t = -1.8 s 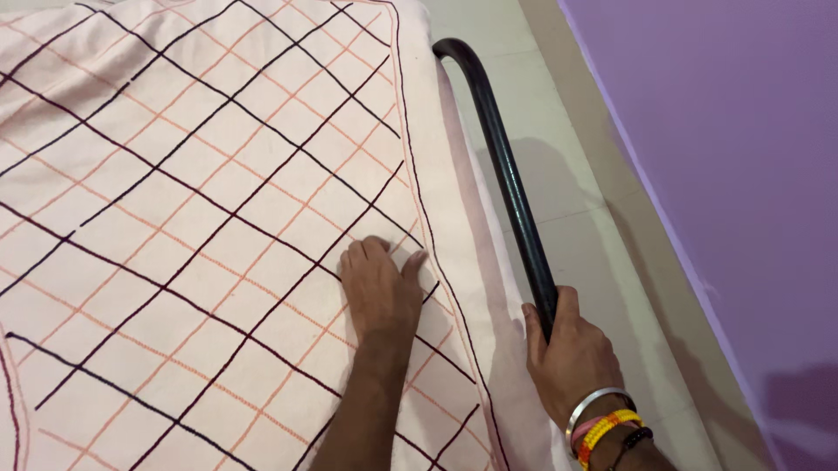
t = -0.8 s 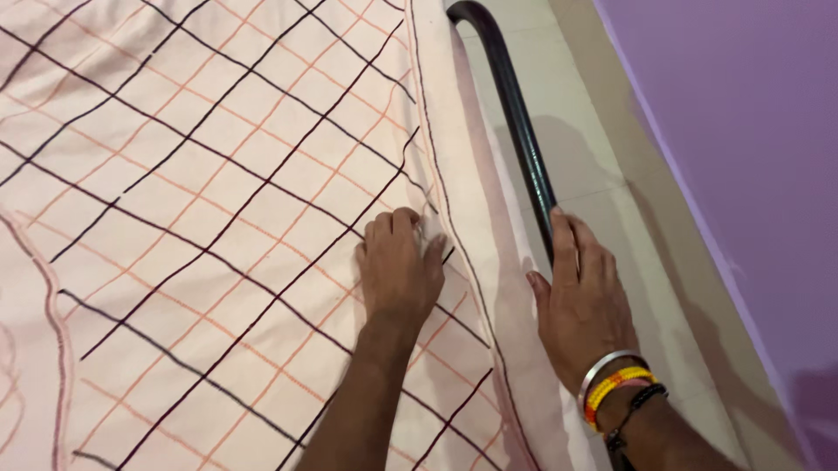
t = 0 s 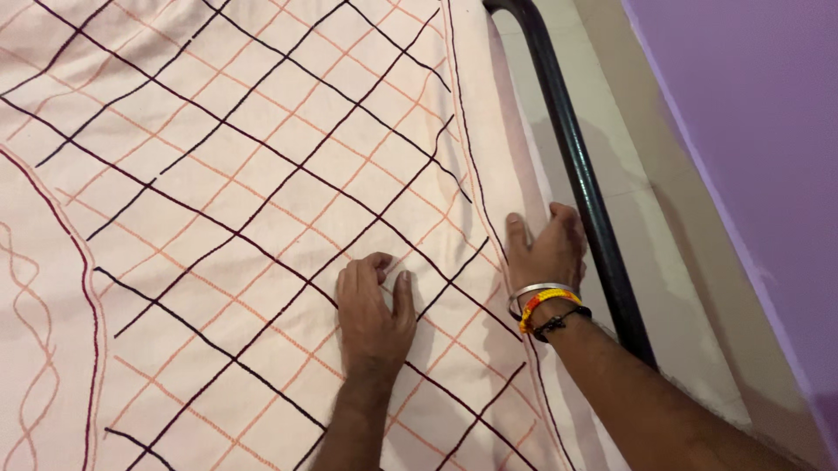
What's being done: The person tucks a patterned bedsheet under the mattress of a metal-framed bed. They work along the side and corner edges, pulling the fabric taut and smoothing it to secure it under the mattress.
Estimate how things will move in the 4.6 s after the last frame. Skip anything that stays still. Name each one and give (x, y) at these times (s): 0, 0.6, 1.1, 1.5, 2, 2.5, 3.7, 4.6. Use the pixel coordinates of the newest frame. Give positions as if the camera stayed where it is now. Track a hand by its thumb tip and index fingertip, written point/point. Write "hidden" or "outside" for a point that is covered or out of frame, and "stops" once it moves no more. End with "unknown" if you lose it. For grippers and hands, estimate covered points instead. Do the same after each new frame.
pale pink checked bedsheet: (275, 229) (282, 234) (279, 236) (284, 237) (302, 233) (327, 237) (357, 213) (387, 241)
left hand: (405, 273)/(389, 261) (433, 298)/(423, 266) (441, 305)/(425, 295) (444, 308)/(424, 293) (449, 303)/(435, 280) (441, 294)/(436, 292) (436, 292)/(425, 293) (438, 293)/(434, 290)
right hand: (513, 218)/(553, 206) (575, 224)/(579, 222) (556, 248)/(573, 264) (583, 264)/(584, 273) (565, 272)/(570, 285) (567, 273)/(564, 286) (565, 270)/(566, 280) (632, 404)/(628, 420)

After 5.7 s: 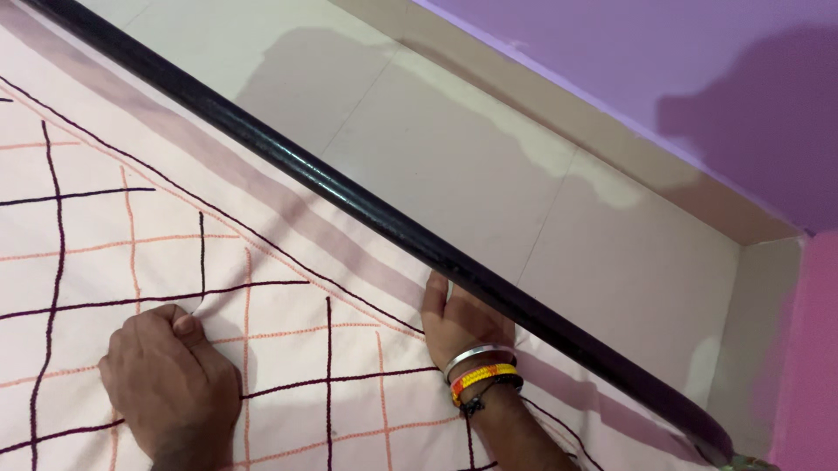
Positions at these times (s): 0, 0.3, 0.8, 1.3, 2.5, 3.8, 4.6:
pale pink checked bedsheet: (229, 301) (231, 300) (266, 305) (276, 295) (267, 379) (381, 404) (401, 416)
left hand: (180, 316)/(187, 330) (183, 318)/(188, 328) (184, 312)/(193, 317) (239, 321)/(229, 314) (355, 380)/(343, 376) (345, 382)/(338, 376) (344, 378)/(333, 371)
right hand: (436, 272)/(451, 278) (436, 272)/(452, 279) (457, 275)/(459, 273) (469, 268)/(471, 270) (384, 374)/(418, 302) (487, 394)/(516, 372) (500, 397)/(511, 384)

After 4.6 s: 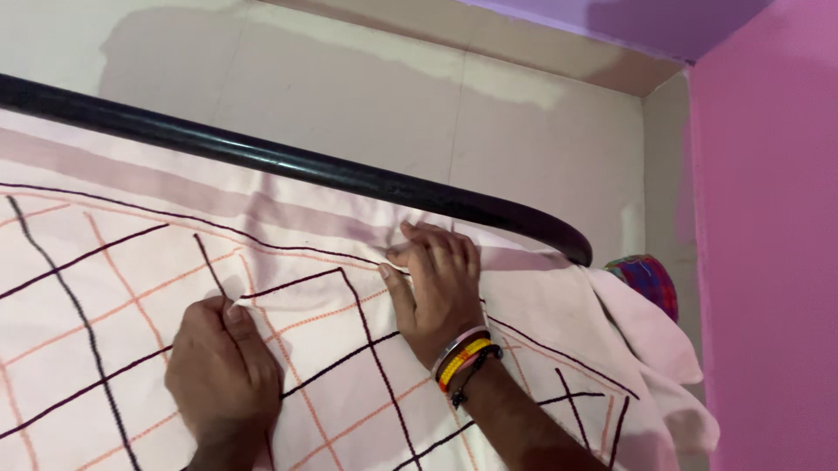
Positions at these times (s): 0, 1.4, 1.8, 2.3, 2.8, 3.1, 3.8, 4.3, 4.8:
pale pink checked bedsheet: (301, 321) (328, 299) (329, 308) (322, 319) (333, 335) (340, 337) (334, 354) (345, 361) (368, 363)
left hand: (233, 307)/(229, 308) (220, 313)/(214, 327) (225, 308)/(218, 317) (274, 321)/(270, 316) (272, 309)/(258, 313) (282, 307)/(253, 304) (471, 405)/(414, 366) (582, 446)/(513, 384) (554, 425)/(533, 413)
right hand: (387, 269)/(396, 255) (387, 263)/(397, 249) (392, 263)/(400, 253) (445, 247)/(441, 249) (457, 284)/(477, 251) (485, 283)/(499, 267) (546, 285)/(563, 284) (597, 293)/(604, 288) (690, 299)/(700, 300)

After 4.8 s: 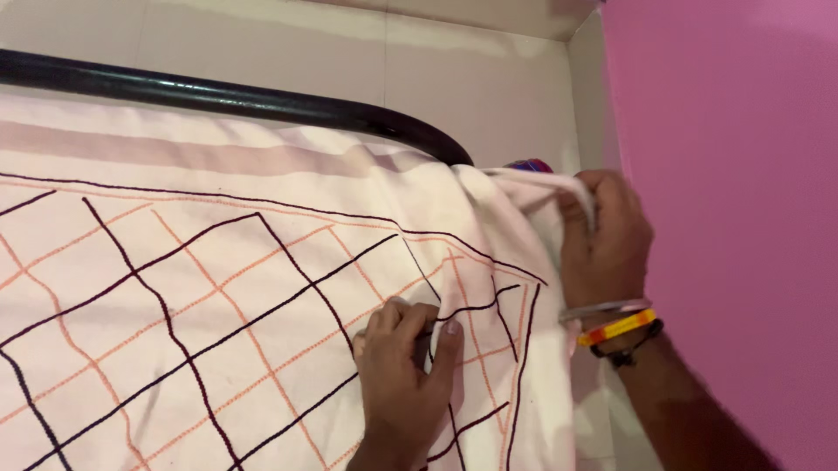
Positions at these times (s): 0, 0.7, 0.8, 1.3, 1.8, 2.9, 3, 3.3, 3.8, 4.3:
pale pink checked bedsheet: (268, 294) (304, 288) (305, 287) (308, 286) (316, 289) (293, 288) (299, 286) (307, 281) (319, 268) (319, 268)
left hand: (454, 325)/(440, 321) (514, 328)/(476, 312) (527, 333)/(469, 306) (507, 319)/(463, 301) (487, 331)/(468, 288) (493, 336)/(473, 279) (492, 335)/(472, 279) (490, 334)/(470, 279) stops
right hand: (559, 189)/(573, 191) (635, 121)/(648, 129) (620, 132)/(630, 144) (484, 214)/(507, 173) (535, 155)/(549, 159) (528, 141)/(535, 136) (526, 144)/(532, 140) (506, 165)/(509, 163) stops

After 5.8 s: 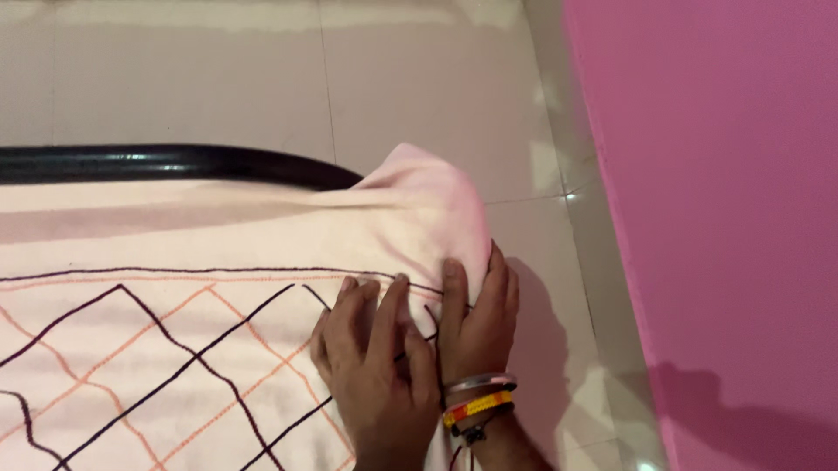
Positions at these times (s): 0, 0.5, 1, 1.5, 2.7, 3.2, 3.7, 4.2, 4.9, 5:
pale pink checked bedsheet: (236, 327) (250, 303) (256, 296) (254, 293) (260, 307) (251, 319) (256, 316) (227, 319) (161, 343) (164, 344)
left hand: (411, 329)/(400, 283) (410, 334)/(397, 283) (408, 333)/(394, 282) (408, 338)/(394, 288) (472, 332)/(460, 291) (460, 409)/(441, 403) (457, 378)/(440, 387) (417, 327)/(383, 335) (409, 323)/(377, 329) (412, 321)/(376, 328)
right hand: (454, 264)/(486, 241) (452, 266)/(487, 244) (451, 268)/(488, 244) (449, 271)/(490, 248) (509, 243)/(505, 239) (472, 250)/(485, 225) (467, 193)/(478, 191) (412, 197)/(445, 152) (420, 159)/(431, 146) (425, 154)/(433, 145)

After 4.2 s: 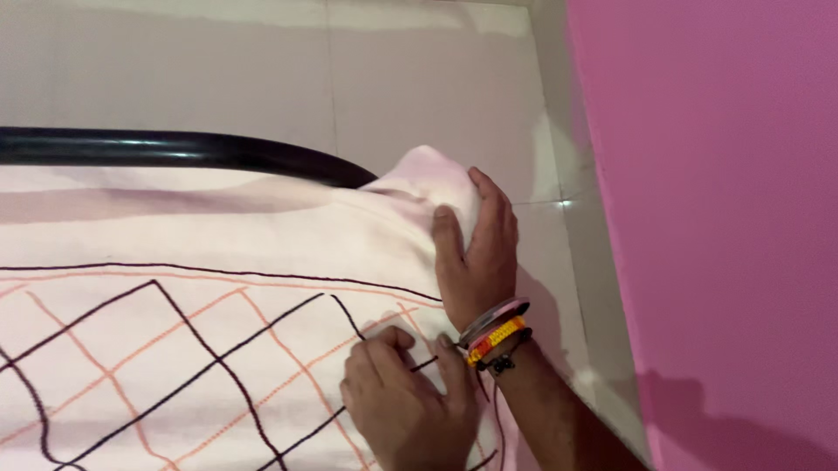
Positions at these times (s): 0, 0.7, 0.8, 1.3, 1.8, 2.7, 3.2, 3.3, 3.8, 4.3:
pale pink checked bedsheet: (255, 321) (186, 342) (191, 342) (126, 374) (62, 411) (86, 383) (63, 414) (58, 415) (128, 425) (155, 440)
left hand: (443, 339)/(410, 344) (435, 334)/(403, 339) (438, 333)/(402, 338) (438, 337)/(399, 337) (434, 343)/(399, 342) (434, 344)/(403, 334) (359, 359)/(321, 347) (345, 365)/(299, 359) (373, 382)/(327, 365) outside/(415, 417)
right hand: (442, 212)/(474, 172) (451, 178)/(460, 168) (457, 173)/(463, 166) (460, 165)/(466, 168) (465, 168)/(473, 171) (464, 168)/(478, 169) (367, 292)/(361, 260) (384, 286)/(383, 250) (431, 271)/(507, 230) (430, 252)/(505, 227)

